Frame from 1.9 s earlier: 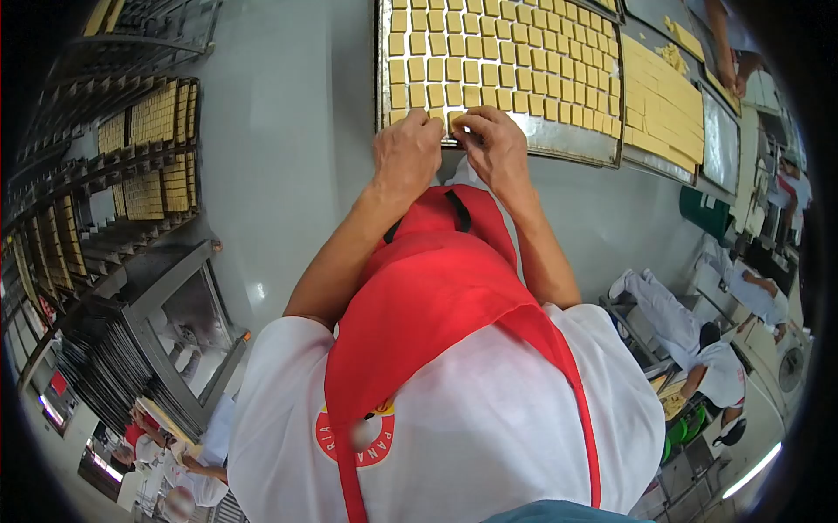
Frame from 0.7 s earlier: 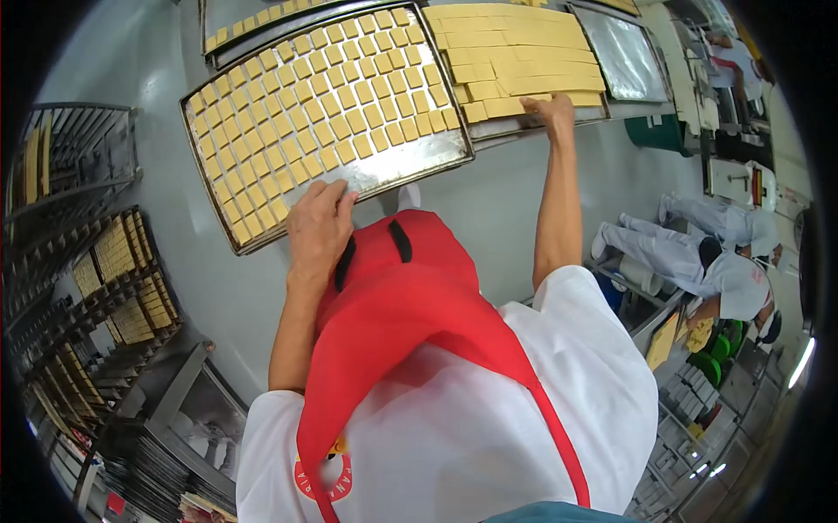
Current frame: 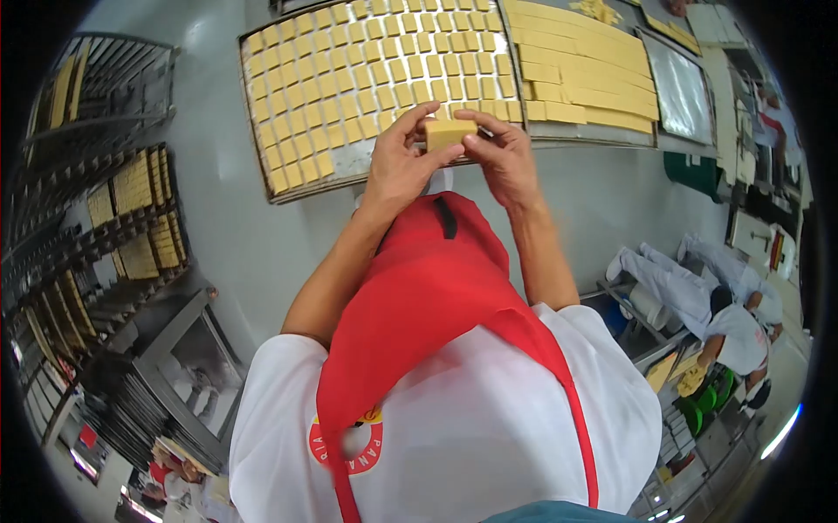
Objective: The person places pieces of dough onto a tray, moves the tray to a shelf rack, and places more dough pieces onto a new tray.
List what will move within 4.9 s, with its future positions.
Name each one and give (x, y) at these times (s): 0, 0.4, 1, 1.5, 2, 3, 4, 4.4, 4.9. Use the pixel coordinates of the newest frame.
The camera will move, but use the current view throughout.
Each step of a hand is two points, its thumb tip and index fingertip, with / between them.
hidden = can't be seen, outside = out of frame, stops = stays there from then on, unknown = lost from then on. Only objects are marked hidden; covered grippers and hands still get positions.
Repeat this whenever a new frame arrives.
stack of yellow dough pieces: (449, 133) (380, 167) (335, 158) (335, 168) (335, 177) (369, 151) (401, 168) (414, 158) (408, 146)
left hand: (456, 151)/(442, 111) (393, 163)/(386, 147) (339, 169)/(334, 164) (338, 173)/(334, 174) (353, 174)/(341, 156) (375, 161)/(367, 156) (408, 178)/(405, 145) (419, 176)/(405, 158) (410, 160)/(409, 153)
right hand: (464, 139)/(456, 119) (398, 168)/(395, 144) (367, 163)/(364, 141) (363, 160)/(367, 152) (375, 163)/(378, 147) (404, 154)/(405, 137) (409, 162)/(405, 167) (426, 159)/(423, 157) (428, 154)/(427, 147)

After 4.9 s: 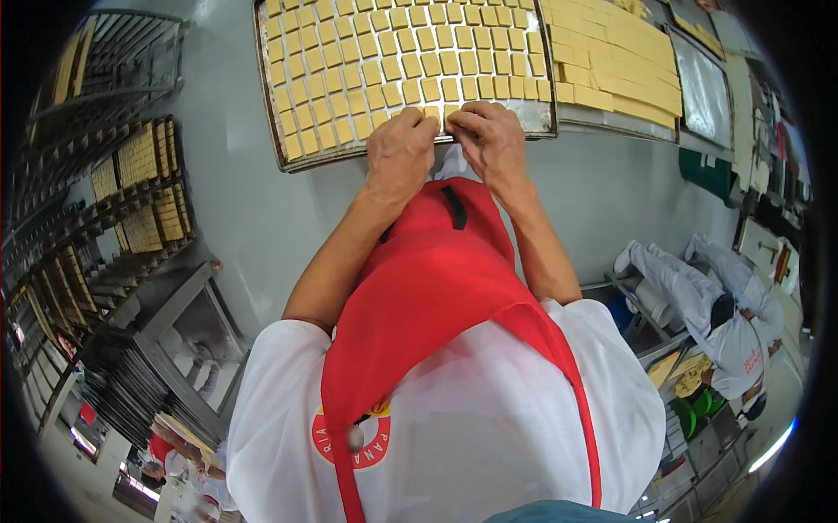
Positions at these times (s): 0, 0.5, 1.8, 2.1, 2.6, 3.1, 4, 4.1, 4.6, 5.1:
stack of yellow dough pieces: hidden (574, 94) (483, 123) (469, 125) (454, 127) (468, 123) (492, 119) (492, 118) (511, 105) (519, 118)
left hand: (435, 131)/(434, 124) (458, 134)/(453, 127) (490, 130)/(480, 95) (478, 123)/(472, 110) (480, 127)/(470, 126) (471, 129)/(469, 125) (496, 116)/(498, 103) (493, 107)/(492, 98) (512, 117)/(506, 115) (502, 126)/(500, 130)
right hand: (454, 127)/(455, 119) (553, 93)/(566, 86) (492, 138)/(486, 110) (485, 132)/(485, 110) (494, 132)/(493, 105) (495, 117)/(498, 110) (505, 127)/(500, 111) (507, 127)/(504, 107) (532, 121)/(539, 101) (522, 120)/(527, 108)

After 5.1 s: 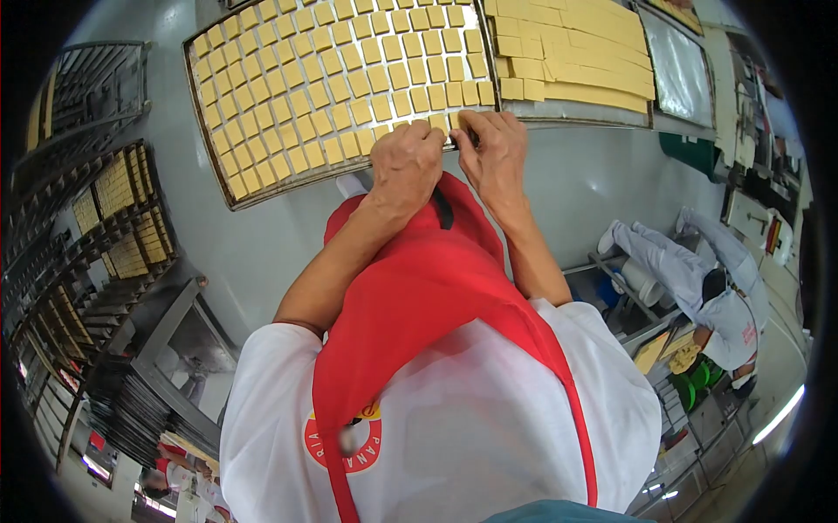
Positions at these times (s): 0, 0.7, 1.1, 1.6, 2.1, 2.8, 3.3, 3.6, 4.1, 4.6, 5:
metal tray filled with dough pieces: (340, 89) (340, 89) (340, 89) (340, 89) (340, 73) (333, 67) (244, 135) (160, 252) (157, 263) (162, 248) (157, 239)
stack of yellow dough pieces: (451, 133) (465, 150) (474, 127) (474, 122) hidden hidden hidden hidden hidden hidden hidden
left hand: (437, 142)/(435, 146) (478, 162)/(478, 132) (472, 149)/(464, 134) (473, 137)/(473, 132) (265, 148)/(259, 137) (203, 166)/(209, 176) (181, 274)/(190, 270) (157, 358)/(169, 356) (164, 353)/(171, 350) (170, 320)/(172, 313) (153, 303)/(157, 295)
right hand: (459, 131)/(464, 118) (470, 149)/(466, 145) (489, 138)/(489, 129) (500, 137)/(492, 126) (500, 83)/(503, 70) (492, 55)/(494, 64) (410, 53)/(412, 72) (175, 197)/(193, 198) (152, 213)/(166, 204) (152, 225)/(166, 214) (151, 232)/(163, 222)

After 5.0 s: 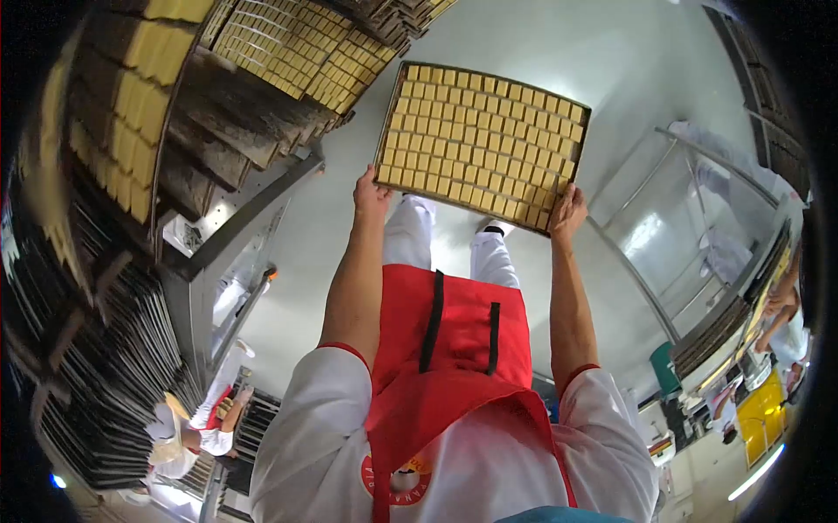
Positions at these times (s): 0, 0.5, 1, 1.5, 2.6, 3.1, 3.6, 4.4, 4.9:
metal tray filled with dough pieces: (482, 144) (443, 108) (394, 100) (334, 71) hidden hidden hidden hidden hidden
bare metal baking tray: (722, 375) (722, 375) (722, 375) (722, 375) (722, 375) (722, 375) (722, 375) (730, 357) (736, 355)
yellow dough piece: hidden hidden hidden hidden hidden hidden hidden (714, 406) (737, 313)
left hand: (367, 163)/(377, 162) (347, 130)/(364, 128) (383, 157)/(402, 152) (332, 128)/(340, 121) (593, 355)/(597, 337) (644, 255)/(642, 245) (704, 308)/(695, 284) (714, 326)/(710, 306) (726, 320)/(736, 296)
right hand: (572, 185)/(568, 188) (517, 144)/(514, 154) (449, 143)/(450, 145) (520, 223)/(525, 221) (590, 367)/(587, 362) (629, 361)/(626, 358) (699, 413)/(700, 416) (706, 399)/(711, 402) (728, 347)/(740, 337)

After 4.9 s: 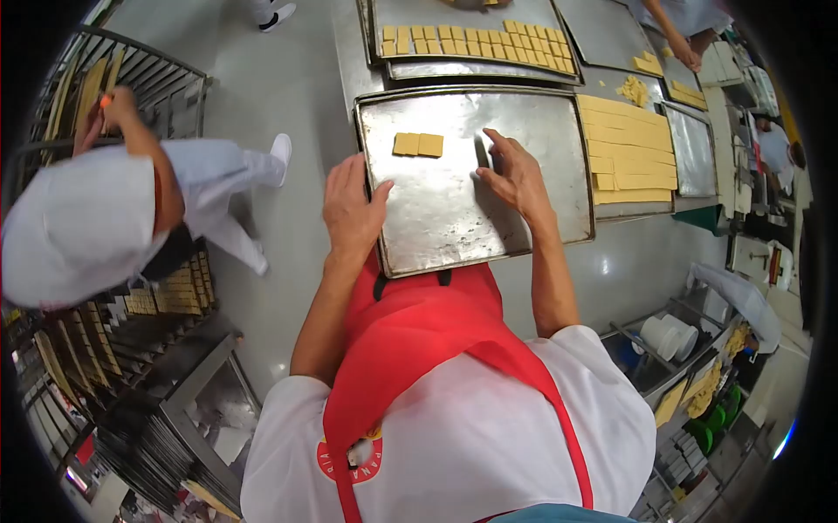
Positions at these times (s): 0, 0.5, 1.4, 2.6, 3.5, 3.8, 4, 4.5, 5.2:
yellow dough piece: (429, 145) (441, 144) (400, 126) (376, 112) stops
yellow dough piece: hidden hidden (414, 123) (392, 109) stops
yellow dough piece: hidden hidden (427, 185) (427, 185) (440, 115) (431, 116) (425, 107) stops
yellow dough piece: (407, 144) (418, 152) (409, 192) (409, 192) (409, 192) (409, 192) (409, 192) (409, 192) (424, 149)
left hand: (388, 184)/(357, 155) (412, 163)/(413, 141) (400, 132)/(396, 129) (379, 149)/(376, 137) (421, 129)/(416, 128) (410, 129)/(411, 121) (408, 122)/(409, 114) (387, 141)/(387, 130) (446, 139)/(444, 141)
right hand: (480, 170)/(490, 131) (439, 157)/(443, 136) (411, 132)/(410, 110) (435, 194)/(423, 166) (436, 126)/(439, 107) (436, 129)/(433, 110) (432, 121)/(429, 103) (425, 193)/(414, 161) (452, 153)/(451, 131)

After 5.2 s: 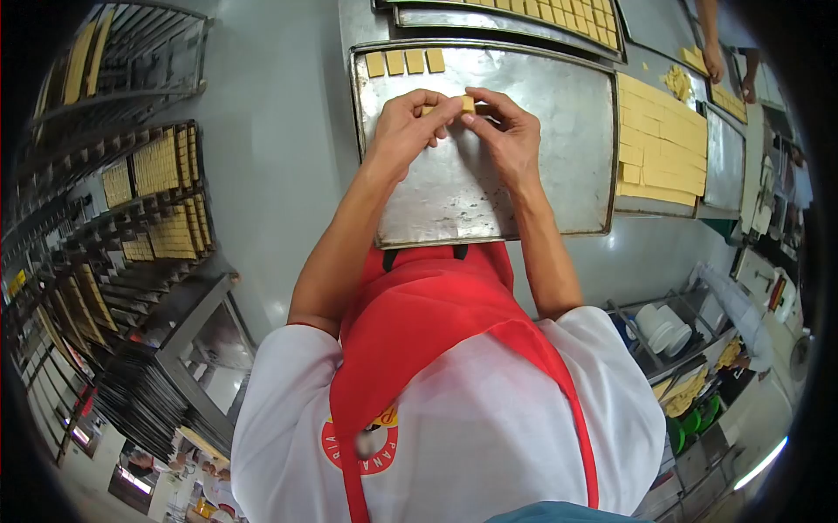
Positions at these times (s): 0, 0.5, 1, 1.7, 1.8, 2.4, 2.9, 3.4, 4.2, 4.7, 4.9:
yellow dough piece: (467, 105) (489, 64) (475, 60) stops
yellow dough piece: (429, 111) hidden hidden (495, 90) (498, 86) (492, 62) stops
stack of yellow dough pieces: hidden hidden hidden hidden hidden hidden hidden (707, 193) (700, 178) (675, 179) (607, 170)
left hand: (455, 104)/(454, 104) (464, 69)/(456, 61) (456, 76)/(457, 64) (513, 101)/(511, 72) (517, 91)/(508, 61) (496, 81)/(495, 73) (505, 91)/(504, 75) (522, 155)/(520, 138) (610, 174)/(607, 160) (569, 158)/(566, 146) (541, 143)/(537, 131)
right hand: (461, 121)/(463, 95) (490, 76)/(498, 54) (480, 74)/(481, 54) (505, 84)/(498, 87) (513, 83)/(507, 84) (513, 82)/(517, 70) (523, 89)/(529, 73) (679, 175)/(689, 173) (696, 173)/(697, 173) (666, 183)/(666, 167) (593, 178)/(590, 158)

